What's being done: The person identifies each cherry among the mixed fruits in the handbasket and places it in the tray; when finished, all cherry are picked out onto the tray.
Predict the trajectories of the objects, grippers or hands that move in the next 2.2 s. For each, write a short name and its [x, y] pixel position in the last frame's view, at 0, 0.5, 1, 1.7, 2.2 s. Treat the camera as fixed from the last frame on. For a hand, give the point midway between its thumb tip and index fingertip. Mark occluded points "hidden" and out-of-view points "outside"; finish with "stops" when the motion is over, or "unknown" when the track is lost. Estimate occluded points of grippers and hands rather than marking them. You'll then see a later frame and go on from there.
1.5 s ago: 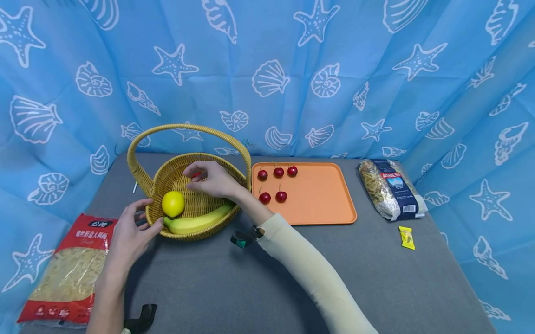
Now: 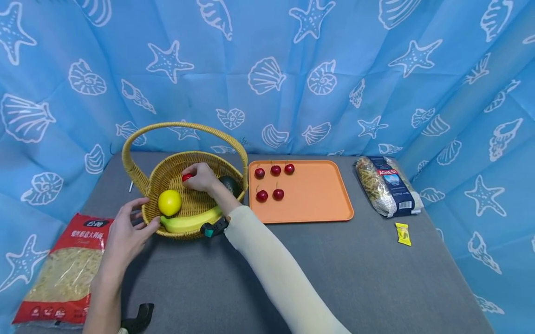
red cherry: [187, 177] [193, 180] [248, 201] [299, 187] [294, 191]
right hand: [187, 179] [194, 181] [250, 204] [302, 187] [296, 192]

